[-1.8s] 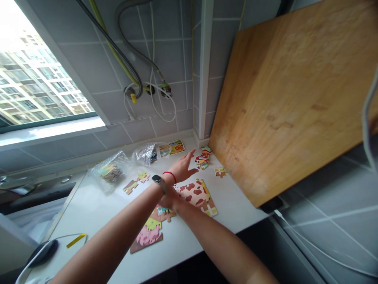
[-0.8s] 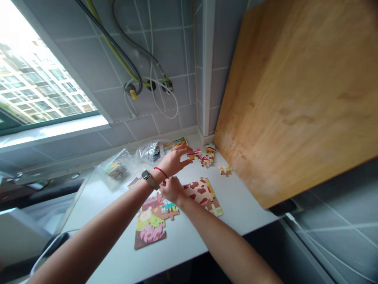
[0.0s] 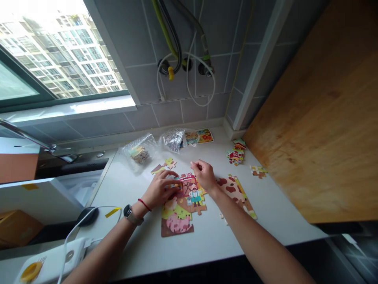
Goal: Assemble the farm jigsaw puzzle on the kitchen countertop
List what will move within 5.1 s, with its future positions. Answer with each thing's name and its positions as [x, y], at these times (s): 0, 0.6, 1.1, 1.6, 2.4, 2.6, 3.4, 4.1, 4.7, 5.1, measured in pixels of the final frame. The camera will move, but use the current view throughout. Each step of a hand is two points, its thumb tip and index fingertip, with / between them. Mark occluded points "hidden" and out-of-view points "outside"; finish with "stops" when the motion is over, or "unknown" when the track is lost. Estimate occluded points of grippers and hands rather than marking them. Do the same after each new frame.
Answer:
red and white barn puzzle piece with blue window: [187, 177] [182, 176] [180, 176] stops
red barn puzzle piece with white crossed window: [235, 158] [235, 158] [235, 158] [235, 158] [235, 157] [236, 156] [225, 157] [162, 180] stops
left hand: [179, 186]/[182, 184] [174, 185]/[182, 183] [160, 174]/[165, 169] [163, 179]/[167, 176] [157, 175]/[163, 173] [157, 175]/[162, 173] [157, 175]/[164, 172] [158, 172]/[163, 171] [160, 175]/[165, 173] [162, 176]/[166, 175]
right hand: [191, 162]/[194, 171] [187, 166]/[190, 175] [185, 167]/[186, 176] [198, 165]/[191, 164] [232, 164]/[229, 154] [235, 163]/[231, 154] [224, 164]/[221, 152] [170, 187]/[165, 186] [171, 193]/[166, 185] [172, 188]/[168, 185]

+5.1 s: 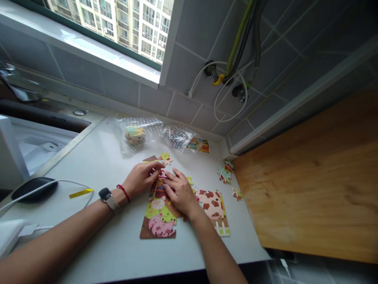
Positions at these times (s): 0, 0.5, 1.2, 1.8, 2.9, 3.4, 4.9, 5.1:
pale blue puzzle piece with small red spot: [224, 175] [224, 175] [222, 173] [222, 174] [224, 176] [227, 178] [217, 178] [217, 178]
right hand: [164, 186]/[159, 180] [164, 184]/[160, 182] [222, 178]/[221, 168] [219, 177]/[222, 170] [220, 181]/[224, 180] [222, 183]/[231, 187] [232, 181]/[229, 172] [226, 169]/[227, 165]

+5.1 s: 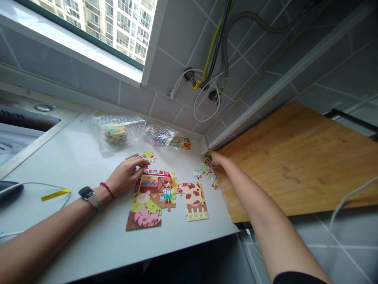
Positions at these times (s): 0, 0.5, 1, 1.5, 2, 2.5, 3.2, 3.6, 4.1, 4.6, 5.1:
pale green puzzle piece with red roof edge: [205, 168] [205, 168] [206, 167] [211, 174] [210, 176] [205, 169] [197, 174] stops
left hand: [144, 166]/[147, 167] [144, 166]/[148, 168] [144, 167]/[148, 168] [147, 168]/[149, 169] [182, 177]/[183, 177] [191, 173]/[194, 171] [189, 173]/[193, 173] [191, 173]/[194, 173] [190, 176]/[193, 177] [190, 179]/[193, 179] [187, 175]/[191, 171]
right hand: [205, 163]/[206, 160] [210, 163]/[206, 156] [204, 173]/[204, 167] [211, 171]/[211, 164] [208, 182]/[209, 172] [209, 166]/[207, 164] [200, 172]/[198, 170] [202, 170]/[201, 166] [205, 167]/[200, 164] [197, 177]/[196, 168] [199, 175]/[197, 170]

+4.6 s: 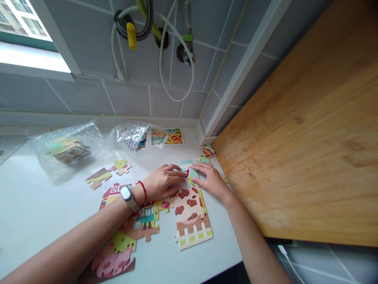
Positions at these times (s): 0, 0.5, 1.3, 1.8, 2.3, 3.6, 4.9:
pale green puzzle piece with red roof edge: [192, 174] [193, 174] [211, 170] [212, 172] [213, 173] hidden hidden
yellow-green patterned puzzle piece: [203, 160] [203, 160] [203, 160] [202, 162] [204, 161] [187, 171] [186, 172]
left hand: [180, 186]/[186, 183] [178, 179]/[184, 172] [177, 176]/[182, 170] stops
right hand: [193, 178]/[189, 167] [195, 175]/[190, 169] [214, 165]/[209, 161] [201, 160]/[205, 154] [210, 151]/[209, 151] [191, 168]/[187, 164] [190, 170]/[185, 164]

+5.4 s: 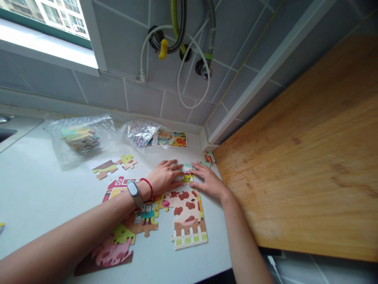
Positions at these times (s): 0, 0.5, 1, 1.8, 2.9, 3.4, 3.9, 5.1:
yellow-green patterned puzzle piece: [187, 177] [192, 181] stops
puzzle piece with red roof peak: [209, 158] [209, 158] [209, 158] [209, 158] hidden [212, 160] [213, 160] [134, 172]
left hand: [184, 183]/[183, 175] [189, 187]/[186, 181] [190, 190]/[189, 181] [187, 183]/[188, 180] [186, 173]/[187, 173] [204, 164]/[204, 157] unknown
right hand: [191, 185]/[188, 171] [194, 170]/[190, 169] [194, 178]/[192, 164] [194, 188]/[188, 173] [219, 158]/[211, 159] [237, 164]/[224, 153] [233, 163]/[222, 153] [205, 164]/[200, 164]

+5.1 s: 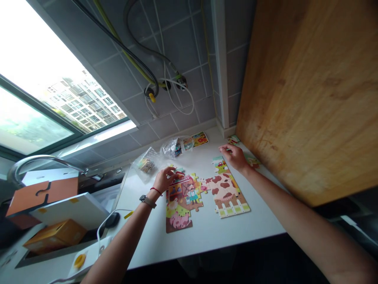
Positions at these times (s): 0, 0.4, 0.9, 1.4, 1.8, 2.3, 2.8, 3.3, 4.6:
pale green puzzle piece: [234, 140] [234, 140] [234, 140] [234, 140] [234, 140] [234, 140] [225, 158] [198, 162] [129, 183]
left hand: [177, 174]/[175, 171] [179, 175]/[175, 170] [167, 170]/[170, 168] [166, 167]/[167, 166] [171, 169]/[169, 162] [173, 167]/[169, 160] [164, 178]/[165, 172] [159, 181]/[161, 175] [180, 182]/[183, 180]
right hand: [221, 148]/[219, 150] [221, 149]/[218, 150] [220, 150]/[218, 151] [224, 146]/[222, 148] [223, 146]/[221, 148] [236, 140]/[232, 140] [228, 151]/[227, 148] [224, 146]/[226, 146] [187, 170]/[189, 168]

